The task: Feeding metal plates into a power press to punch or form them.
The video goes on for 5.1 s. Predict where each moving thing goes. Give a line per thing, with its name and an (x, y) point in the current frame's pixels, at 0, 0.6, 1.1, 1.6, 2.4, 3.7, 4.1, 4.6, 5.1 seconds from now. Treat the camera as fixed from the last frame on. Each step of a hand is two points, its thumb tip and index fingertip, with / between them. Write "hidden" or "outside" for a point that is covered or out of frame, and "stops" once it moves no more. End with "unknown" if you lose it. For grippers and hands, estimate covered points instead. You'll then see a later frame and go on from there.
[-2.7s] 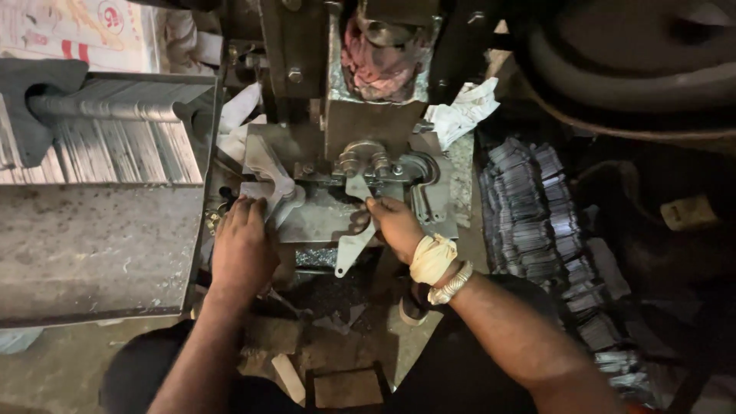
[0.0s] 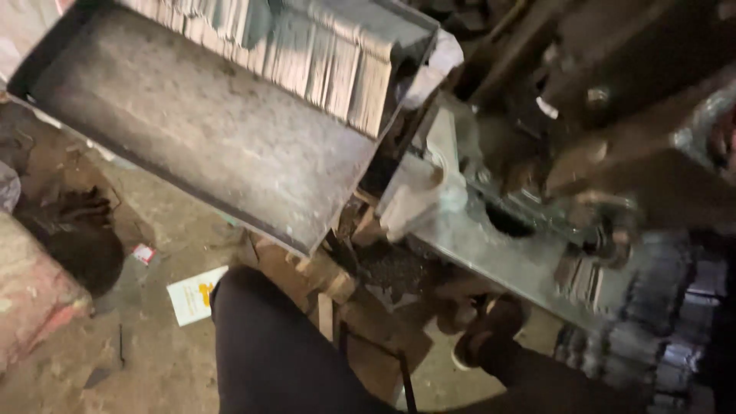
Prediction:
flat V-shaped metal plate: hidden hidden (451, 180) (451, 180) (457, 181) (523, 249) (520, 246) (512, 251) (509, 256)

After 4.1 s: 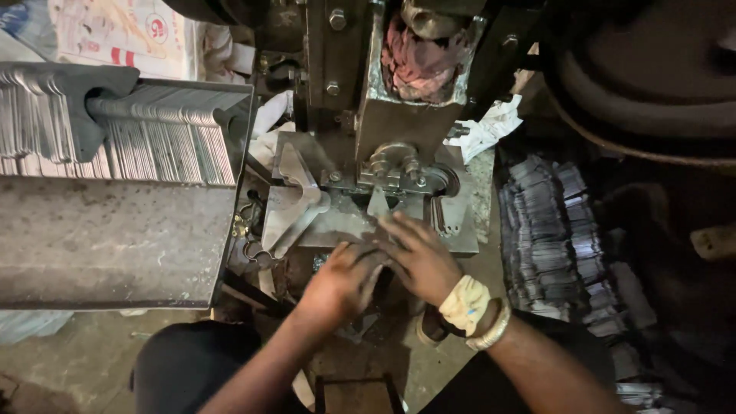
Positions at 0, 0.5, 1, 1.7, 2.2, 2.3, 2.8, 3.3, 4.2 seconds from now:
flat V-shaped metal plate: (382, 221) (395, 229) (394, 233) (478, 201) (463, 190) (463, 190) (463, 190) (463, 190) hidden
flat V-shaped metal plate: (309, 197) (309, 197) (313, 198) (393, 226) (395, 223) (394, 225) (390, 258) (390, 231) (477, 208)
flat V-shaped metal plate: hidden hidden hidden (312, 197) (312, 197) (312, 197) (312, 197) (312, 197) (392, 223)
left hand: (374, 274)/(376, 252) (296, 230)/(291, 202) (304, 239)/(306, 207) (382, 268)/(385, 243) (383, 265)/(386, 237) (382, 265)/(386, 237) (337, 256)/(337, 230) (299, 232)/(294, 204) (375, 270)/(383, 239)
right hand: (394, 263)/(381, 236) (397, 210)/(388, 221) (396, 215)/(387, 223) (491, 185)/(492, 183) (452, 189)/(452, 183) (426, 216)/(422, 207) (397, 267)/(395, 260) (391, 207)/(381, 217) (491, 198)/(492, 194)

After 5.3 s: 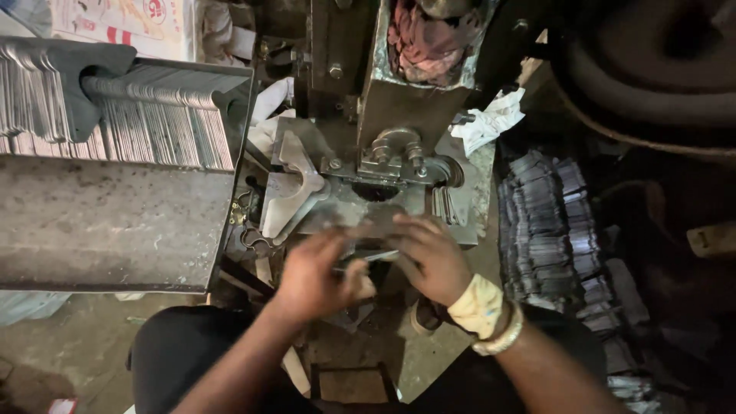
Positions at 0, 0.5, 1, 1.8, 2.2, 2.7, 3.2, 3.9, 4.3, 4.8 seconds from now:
flat V-shaped metal plate: (374, 253) (389, 220) (387, 225) (463, 186) (466, 181) (466, 181) (466, 181) (466, 181) hidden hidden
flat V-shaped metal plate: (308, 182) (308, 182) (358, 213) (390, 212) (392, 212) (387, 248) (391, 218) (421, 236) (467, 192) (469, 186)
flat V-shaped metal plate: hidden hidden hidden (311, 182) (311, 182) (311, 182) (311, 182) (390, 219) stops
left hand: (363, 261)/(365, 227) (296, 215)/(288, 189) (332, 248)/(339, 224) (375, 256)/(379, 228) (378, 256)/(384, 232) (332, 247)/(335, 222) (298, 218)/(295, 191) (372, 262)/(379, 234) (378, 256)/(382, 229) (376, 258)/(383, 227)
right hand: (392, 253)/(388, 237) (392, 196)/(384, 204) (394, 204)/(385, 211) (462, 164)/(464, 161) (420, 219)/(416, 198) (395, 260)/(389, 253) (392, 197)/(383, 207) (433, 224)/(433, 223) (479, 167)/(481, 165) (416, 219)/(415, 202)

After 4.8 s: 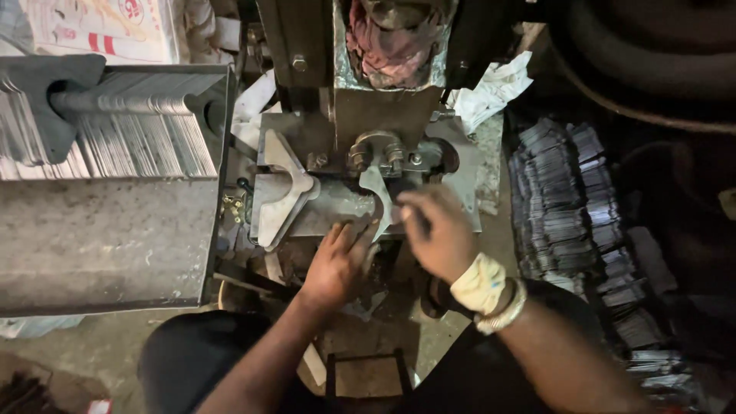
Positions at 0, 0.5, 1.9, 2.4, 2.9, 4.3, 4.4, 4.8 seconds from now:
flat V-shaped metal plate: (385, 208) (367, 246) (472, 208) (458, 171) (467, 173) (467, 173) (467, 173) hidden
flat V-shaped metal plate: (300, 183) (300, 183) (383, 211) (385, 210) (381, 209) (398, 234) (435, 226) (458, 173)
flat V-shaped metal plate: hidden hidden (298, 188) (298, 188) (298, 188) (379, 222) (384, 215) (383, 206)
left hand: (370, 255)/(375, 222) (336, 263)/(334, 223) (370, 255)/(370, 232) (374, 250)/(375, 224) (370, 263)/(374, 238) (359, 265)/(362, 244) (365, 259)/(371, 233) (372, 252)/(371, 227)
right hand: (408, 212)/(405, 194) (394, 251)/(386, 244) (476, 199)/(473, 198) (459, 146)/(470, 139) (386, 250)/(369, 217) (412, 219)/(411, 219) (443, 217)/(444, 211) (465, 148)/(468, 141)

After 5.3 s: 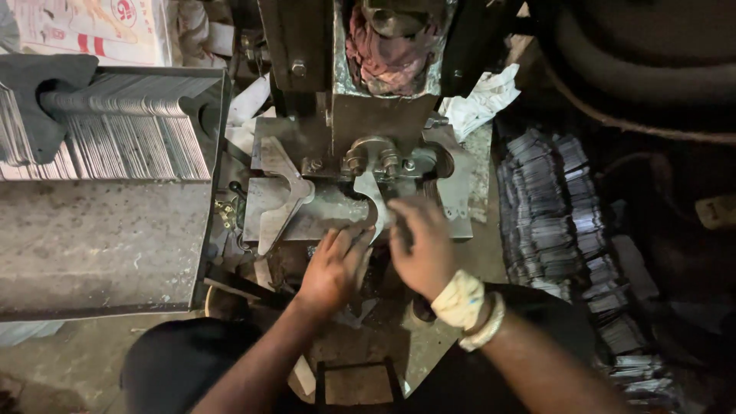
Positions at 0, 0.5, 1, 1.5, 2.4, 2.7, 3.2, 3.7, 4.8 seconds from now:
flat V-shaped metal plate: (381, 208) (382, 243) (379, 217) (375, 220) (455, 170) (455, 170) (455, 170) (455, 170) hidden
flat V-shaped metal plate: (297, 189) (297, 189) (297, 189) (340, 207) (379, 207) (373, 207) (384, 236) (376, 220) (456, 173)
flat V-shaped metal plate: hidden hidden hidden hidden (296, 188) (296, 188) (296, 188) (293, 189) (379, 212)
left hand: (366, 256)/(372, 231) (309, 240)/(301, 203) (288, 229)/(283, 203) (311, 248)/(317, 224) (368, 251)/(372, 227) (367, 253)/(371, 227) (295, 229)/(289, 200) (283, 238)/(271, 199) (358, 261)/(367, 225)
right hand: (395, 225)/(393, 201) (383, 241)/(376, 237) (381, 195)/(374, 205) (386, 205)/(381, 206) (461, 151)/(470, 138) (393, 236)/(384, 208) (384, 231)/(379, 235) (379, 197)/(368, 208) (463, 153)/(466, 151)

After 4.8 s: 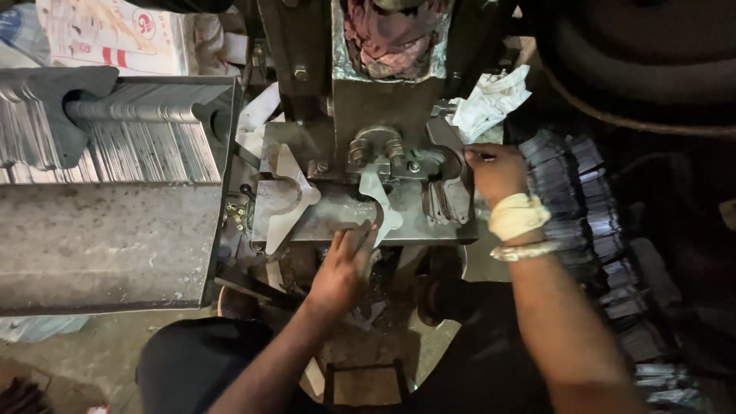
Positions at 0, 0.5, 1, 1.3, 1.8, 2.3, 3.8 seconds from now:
flat V-shaped metal plate: (385, 213) (384, 212) (387, 238) (378, 228) (380, 226) (478, 213) (467, 174)
flat V-shaped metal plate: (304, 193) (304, 193) (304, 193) (304, 193) (326, 211) (384, 217) (382, 221)
left hand: (364, 261)/(373, 226) (370, 258)/(374, 229) (309, 238)/(307, 211) (292, 238)/(290, 205) (307, 249)/(314, 224) (373, 256)/(375, 230) (290, 228)/(273, 201)
right hand: (469, 155)/(472, 153) (404, 226)/(398, 206) (389, 247)/(384, 244) (381, 203)/(369, 210) (384, 201)/(372, 206) (486, 203)/(485, 198) (384, 205)/(375, 215)

